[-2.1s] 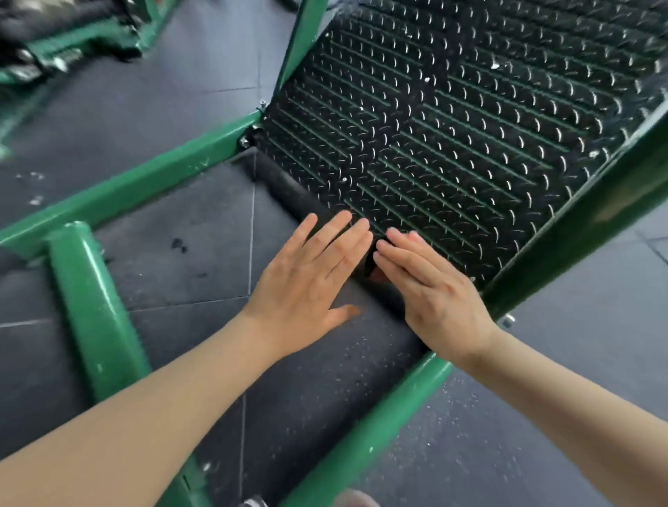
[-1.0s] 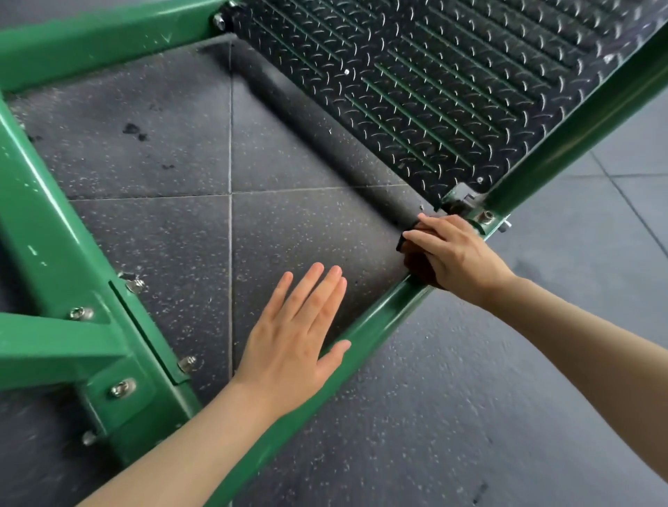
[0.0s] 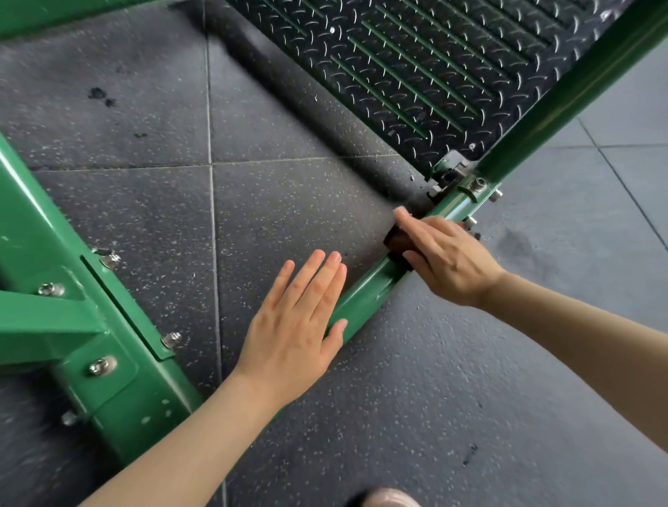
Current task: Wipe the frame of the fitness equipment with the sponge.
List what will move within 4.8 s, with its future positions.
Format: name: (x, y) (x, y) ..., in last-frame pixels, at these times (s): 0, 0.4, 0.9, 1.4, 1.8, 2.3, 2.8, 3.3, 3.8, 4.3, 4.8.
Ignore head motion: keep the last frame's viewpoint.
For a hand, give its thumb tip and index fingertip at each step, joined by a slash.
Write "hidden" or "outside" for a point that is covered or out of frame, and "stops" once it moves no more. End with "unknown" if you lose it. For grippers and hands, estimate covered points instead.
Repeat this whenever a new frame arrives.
reddish-brown and black sponge: (403, 243) (403, 247) (385, 271) (392, 271) (400, 270) (376, 294) (380, 294) (335, 335) (305, 382) (265, 397) (239, 411)
left hand: (338, 315)/(332, 263) (336, 313)/(337, 264) (336, 327)/(340, 281) (335, 340)/(340, 290) (337, 341)/(342, 293) (329, 352)/(333, 307) (310, 368)/(324, 323) (235, 449)/(249, 391) outside/(189, 439) outside/(170, 455) outside/(164, 468)
right hand: (406, 249)/(401, 209) (405, 251)/(401, 214) (386, 268)/(383, 241) (387, 254)/(377, 234) (375, 270)/(360, 255) (366, 281)/(353, 266) (375, 264)/(367, 250) (308, 340)/(303, 309) (229, 433)/(213, 410) (233, 415)/(217, 393) (239, 434)/(197, 420)

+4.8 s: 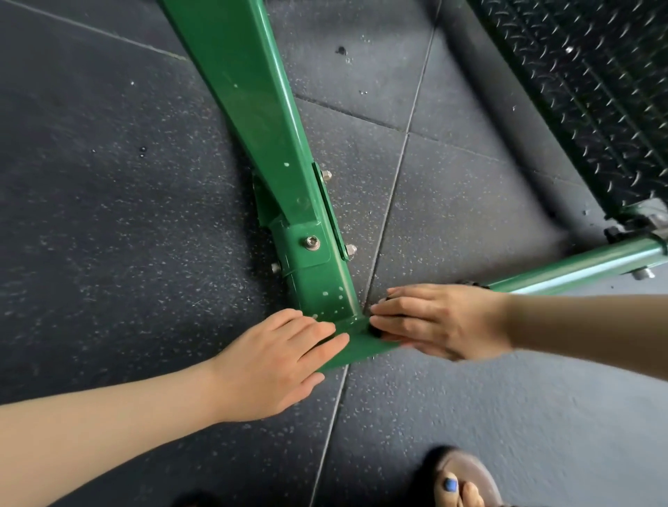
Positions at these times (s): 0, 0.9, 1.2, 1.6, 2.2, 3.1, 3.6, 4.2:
reddish-brown and black sponge: (407, 318) (355, 264) (357, 279) (356, 278) (358, 264) (324, 140) (301, 126) (321, 172)
left hand: (321, 374)/(340, 329) (301, 371)/(321, 332) (301, 371)/(321, 334) (301, 371)/(319, 333) (304, 374)/(322, 332) (223, 166)/(233, 98) (199, 99)/(201, 15) (225, 129)/(212, 27)
right hand: (401, 334)/(372, 309) (334, 295)/(311, 296) (369, 286)/(330, 290) (355, 291)/(328, 298) (345, 297)/(322, 303) (316, 146)/(285, 136) (293, 128)/(267, 125) (313, 165)/(295, 170)

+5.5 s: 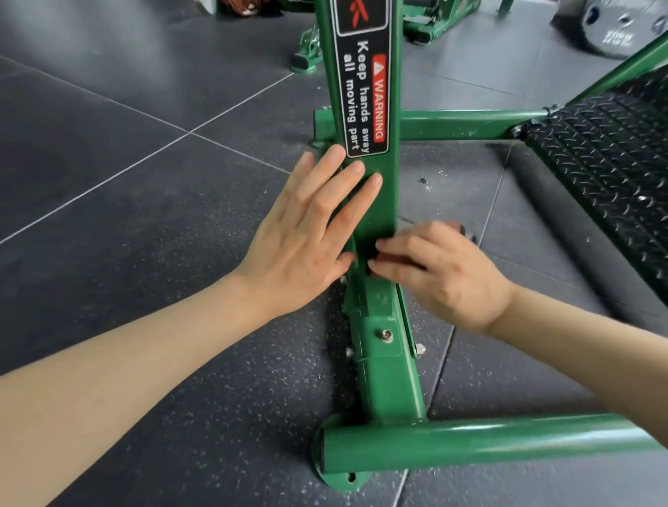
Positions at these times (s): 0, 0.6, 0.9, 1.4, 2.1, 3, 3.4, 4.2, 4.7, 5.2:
reddish-brown and black sponge: (401, 257) (405, 191) (411, 99) (436, 90) outside hidden hidden hidden hidden hidden
left hand: (352, 239)/(359, 170) (368, 203)/(338, 98) (385, 170)/(341, 33) (384, 160)/(351, 6) outside unknown
right hand: (402, 254)/(376, 252) (402, 184)/(378, 179) (412, 90)/(380, 86) (435, 89)/(405, 68) outside unknown

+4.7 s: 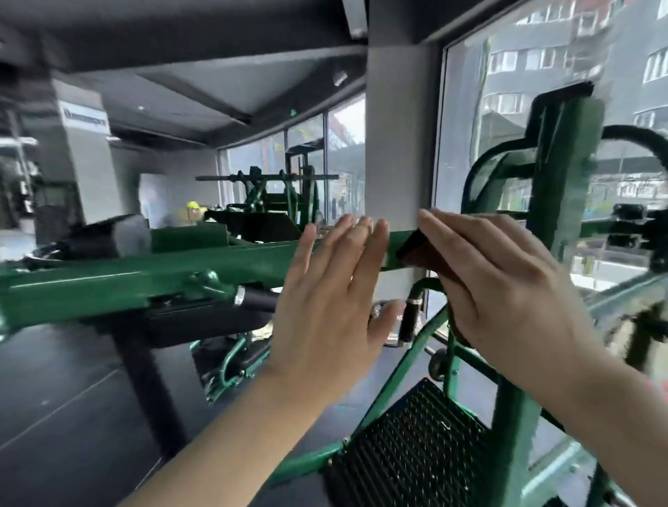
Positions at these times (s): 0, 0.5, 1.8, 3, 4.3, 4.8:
reddish-brown and black sponge: (426, 258) (179, 281) outside outside outside outside
left hand: (398, 295)/(371, 222) (146, 316)/(107, 240) outside outside outside outside
right hand: (453, 260)/(435, 212) (205, 276)/(176, 237) outside outside outside outside

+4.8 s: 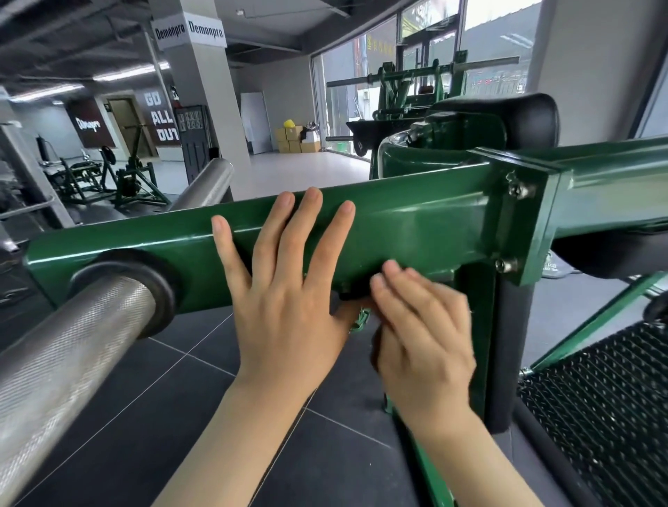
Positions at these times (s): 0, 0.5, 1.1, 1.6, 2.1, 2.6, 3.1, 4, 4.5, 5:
reddish-brown and black sponge: (378, 312) (359, 293) (340, 295) (269, 306) (421, 287) (343, 279) (241, 338) outside (98, 394) outside
left hand: (339, 280)/(329, 200) (321, 277)/(330, 197) (274, 309)/(247, 217) (254, 295)/(239, 221) (310, 301)/(254, 218) (296, 332)/(260, 249) (181, 438)/(174, 334) unknown
right hand: (398, 297)/(387, 276) (389, 279)/(379, 252) (358, 279)/(349, 249) (293, 282)/(280, 255) (443, 280)/(449, 248) (361, 262)/(356, 228) (224, 320)/(208, 263) outside (102, 367)/(69, 314) outside

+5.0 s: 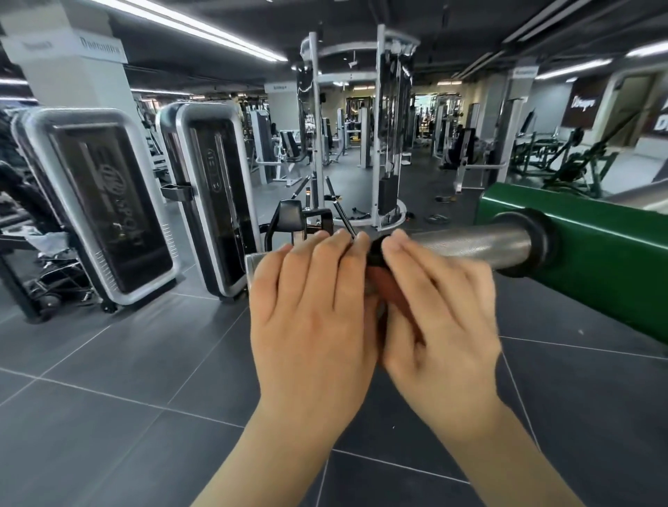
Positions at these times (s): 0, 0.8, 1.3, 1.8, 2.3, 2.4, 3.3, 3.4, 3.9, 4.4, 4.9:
reddish-brown and black sponge: (390, 287) (406, 288) (124, 324) (129, 287) (241, 212) (262, 209) (397, 235) (399, 240) (441, 236) (414, 253) (357, 255)
left hand: (361, 280)/(344, 237) (347, 292)/(338, 260) (102, 318)/(102, 292) (85, 275)/(90, 258) (214, 212)/(217, 200) (239, 208)/(244, 196) (408, 217)/(427, 205) (423, 219)/(445, 207) (476, 262)/(513, 218) (488, 245)/(511, 217) (487, 245)/(511, 217)
right hand: (419, 276)/(409, 241) (409, 286)/(428, 228) (126, 312)/(133, 238) (124, 279)/(139, 230) (237, 205)/(252, 174) (259, 204)/(274, 174) (402, 233)/(417, 202) (405, 235)/(419, 207) (427, 248)/(454, 210) (389, 256)/(421, 215) (339, 258)/(347, 218)

